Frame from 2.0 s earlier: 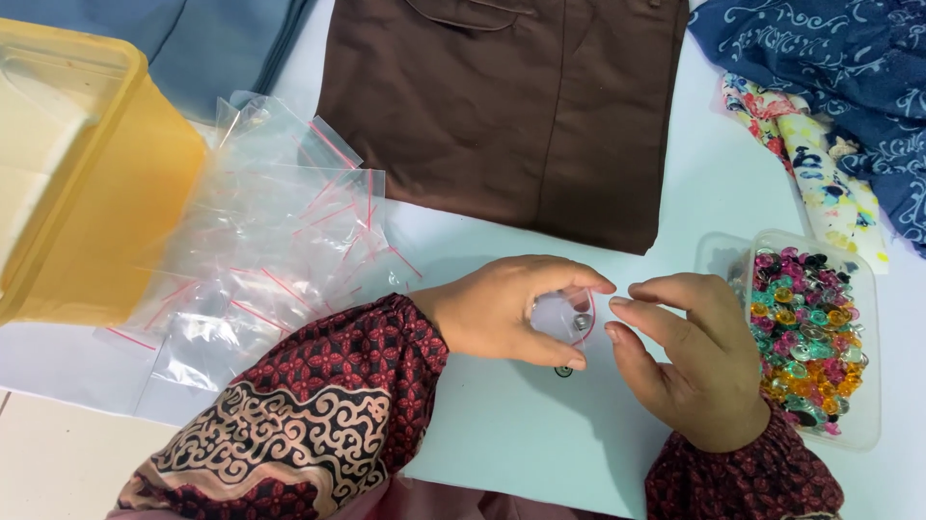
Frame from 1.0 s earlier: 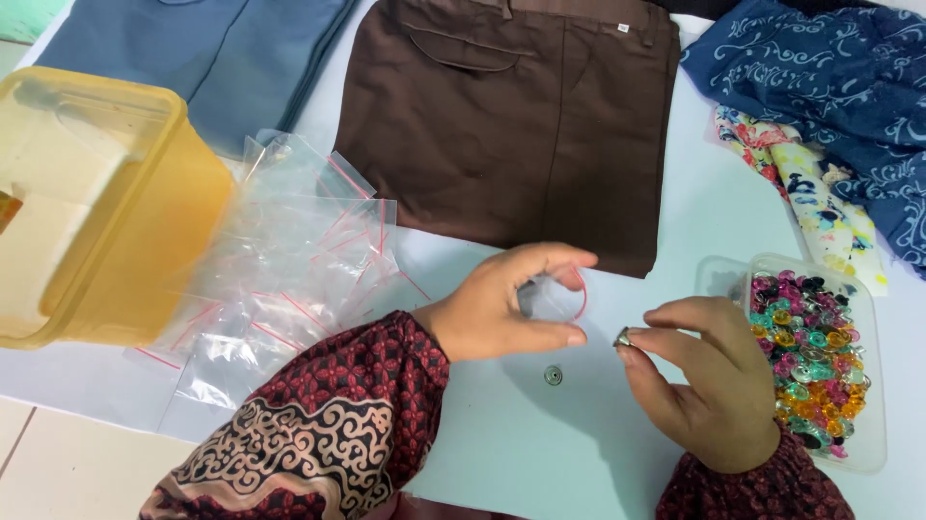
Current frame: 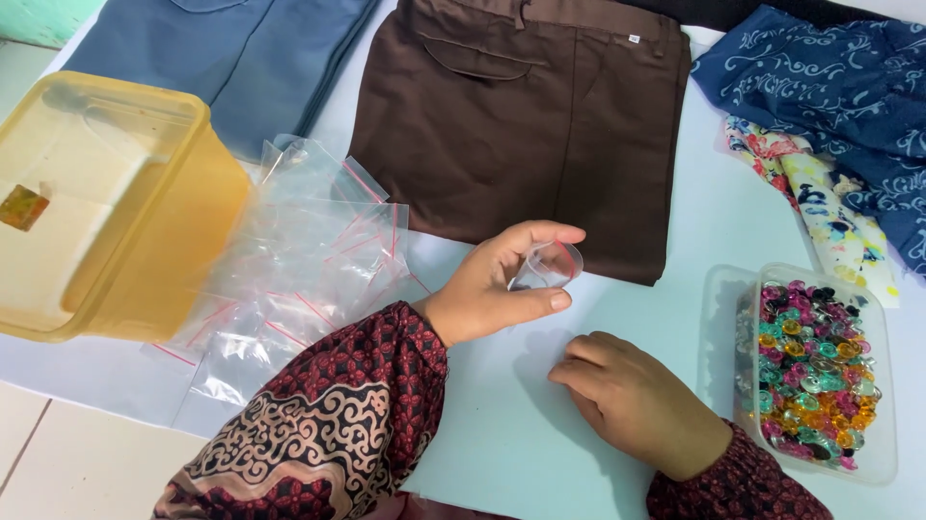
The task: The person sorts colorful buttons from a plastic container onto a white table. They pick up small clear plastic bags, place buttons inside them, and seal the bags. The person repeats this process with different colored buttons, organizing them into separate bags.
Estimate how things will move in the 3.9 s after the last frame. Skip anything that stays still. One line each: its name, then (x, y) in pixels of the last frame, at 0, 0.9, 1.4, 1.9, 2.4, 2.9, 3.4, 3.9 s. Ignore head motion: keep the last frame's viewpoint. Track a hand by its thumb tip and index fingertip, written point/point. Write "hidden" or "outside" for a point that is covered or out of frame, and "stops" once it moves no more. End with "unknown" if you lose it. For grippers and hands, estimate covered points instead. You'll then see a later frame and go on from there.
small clear zip bag: (544, 269) (573, 295) (588, 289) (611, 278) (617, 285) (612, 291) (607, 306) (599, 316)
left hand: (564, 300)/(578, 239) (592, 325)/(601, 266) (593, 308)/(590, 232) (579, 332)/(596, 269) (581, 328)/(599, 285) (588, 306)/(597, 309) (594, 301)/(595, 306) (588, 311)/(599, 298)
right hand: (570, 380)/(558, 386) (605, 374)/(632, 343) (598, 316)/(595, 319) (615, 299)/(626, 281) (625, 311)/(615, 291) (619, 312)/(614, 298) (615, 315)/(606, 308) (632, 308)/(630, 313)

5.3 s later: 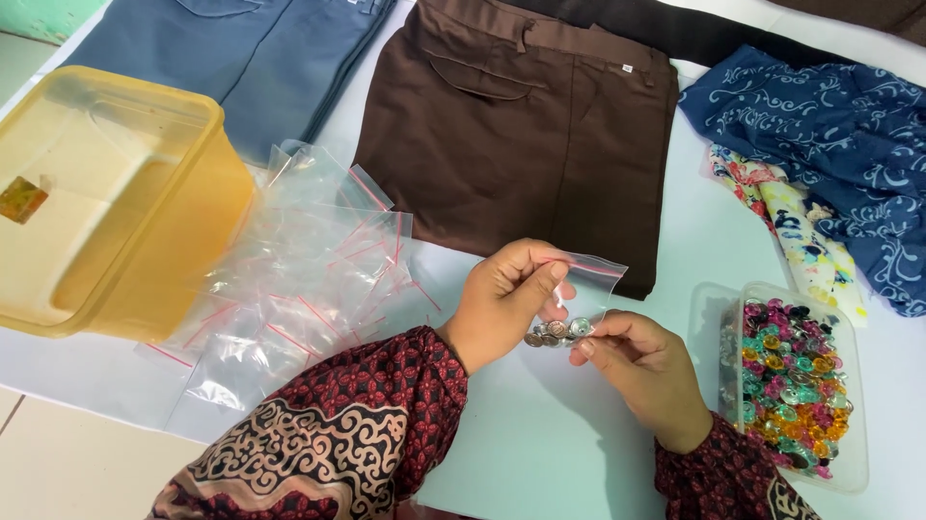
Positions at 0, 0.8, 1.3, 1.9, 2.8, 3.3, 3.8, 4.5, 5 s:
small clear zip bag: (574, 300) (570, 292) (571, 304) (575, 312) (555, 341) stops
left hand: (560, 269)/(567, 267) (549, 263)/(550, 245) (553, 275)/(562, 252) (561, 291)/(576, 266) (539, 334)/(528, 340) (524, 341)/(527, 345) (527, 357)/(537, 344) (528, 357)/(532, 336) (526, 356)/(529, 330)
right hand: (585, 346)/(587, 340) (613, 341)/(618, 321) (593, 349)/(587, 328) (600, 334)/(605, 287) (601, 344)/(572, 333) (595, 354)/(568, 348) (597, 343)/(565, 341) (599, 341)/(567, 320) (595, 336)/(563, 309)

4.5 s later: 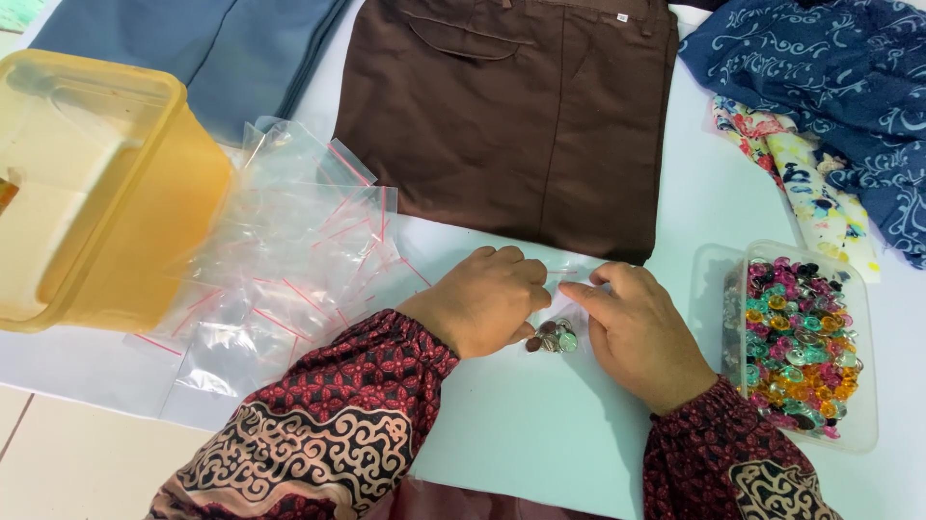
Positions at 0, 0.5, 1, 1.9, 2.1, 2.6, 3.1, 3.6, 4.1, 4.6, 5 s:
small clear zip bag: (554, 308) (555, 308) (554, 310) (547, 324) (548, 321) (560, 306) (511, 337) (83, 323) (73, 126) (136, 126) (158, 126)
left hand: (525, 332)/(529, 311) (523, 332)/(526, 305) (528, 331)/(529, 298) (533, 292)/(531, 290) (533, 285)/(546, 270) (552, 272)/(567, 258) (496, 340)/(502, 344) (25, 327)/(63, 303) (60, 96)/(60, 89) (112, 104)/(118, 96) (151, 150)/(156, 123)
right hand: (598, 313)/(565, 293) (594, 308)/(560, 282) (598, 292)/(569, 273) (572, 299)/(562, 286) (579, 292)/(570, 287) (602, 290)/(594, 288) (567, 322)/(557, 324) (217, 276)/(219, 268) (76, 91)/(71, 84) (173, 98)/(185, 101) (187, 81)/(177, 63)

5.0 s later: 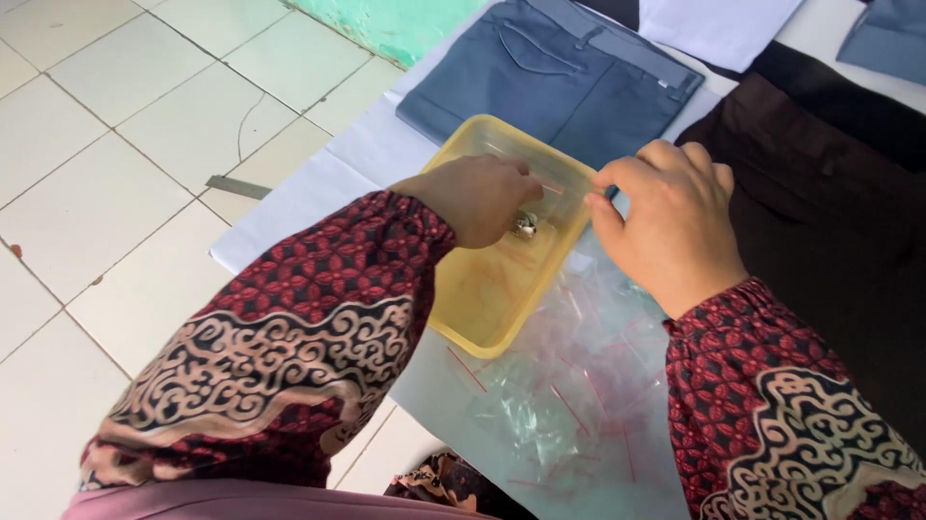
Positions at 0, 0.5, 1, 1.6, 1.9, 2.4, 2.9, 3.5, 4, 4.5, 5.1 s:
small clear zip bag: (532, 211) (558, 228) hidden hidden hidden hidden hidden hidden hidden hidden hidden
left hand: (511, 223)/(522, 202) (623, 474)/(644, 446) outside outside outside outside outside outside outside outside outside
right hand: (604, 203)/(606, 189) (703, 444)/(699, 442) outside outside outside outside outside outside outside outside outside

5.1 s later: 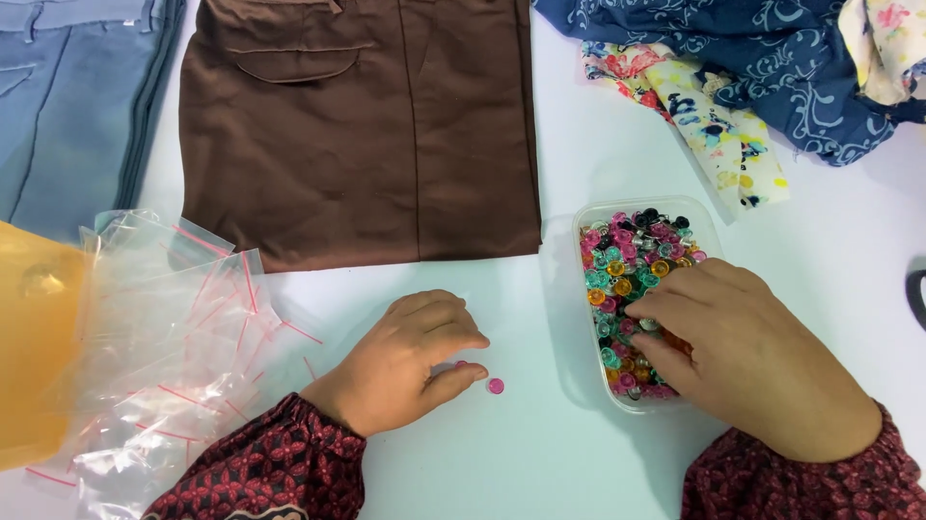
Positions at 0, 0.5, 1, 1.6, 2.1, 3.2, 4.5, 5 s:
pink button: hidden (604, 333) (532, 366) (462, 326) (458, 330) (454, 340) hidden (457, 346)
left hand: (481, 372)/(480, 351) (532, 366)/(535, 349) (538, 378)/(539, 364) (466, 340)/(458, 331) (447, 344)/(456, 330) (452, 345)/(453, 339) (459, 334)/(461, 320) (446, 321)/(463, 318)
right hand: (634, 340)/(630, 320) (598, 334)/(606, 326) (579, 374)/(572, 355) (624, 354)/(621, 354) (625, 343)/(626, 343) (507, 360)/(499, 369) (610, 311)/(604, 294) (555, 321)/(558, 319)

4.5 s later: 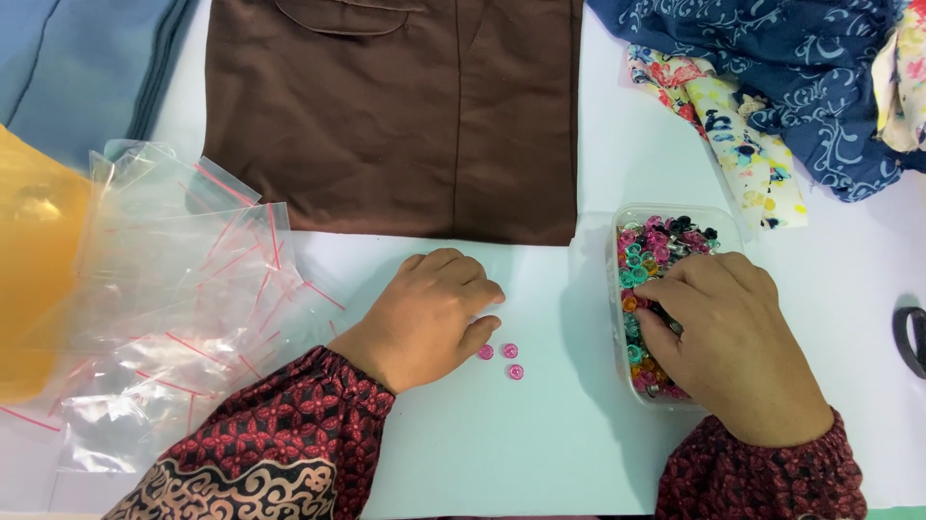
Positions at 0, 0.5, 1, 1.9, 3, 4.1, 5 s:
pink button: hidden (601, 316) (563, 336) (499, 372) stops
pink button: hidden hidden hidden (642, 384) (617, 362) (531, 319) (516, 305)
left hand: (489, 321)/(492, 306) (477, 306)/(494, 305) (475, 310)/(491, 309) (477, 308)/(496, 305) (553, 356)/(552, 345) (532, 329)/(533, 316) (514, 310)/(517, 301)
right hand: (644, 315)/(640, 298) (601, 318)/(607, 317) (506, 369)/(501, 374) (646, 388)/(649, 392) (620, 375)/(624, 373) (638, 382)/(633, 379) (637, 371)/(641, 371)

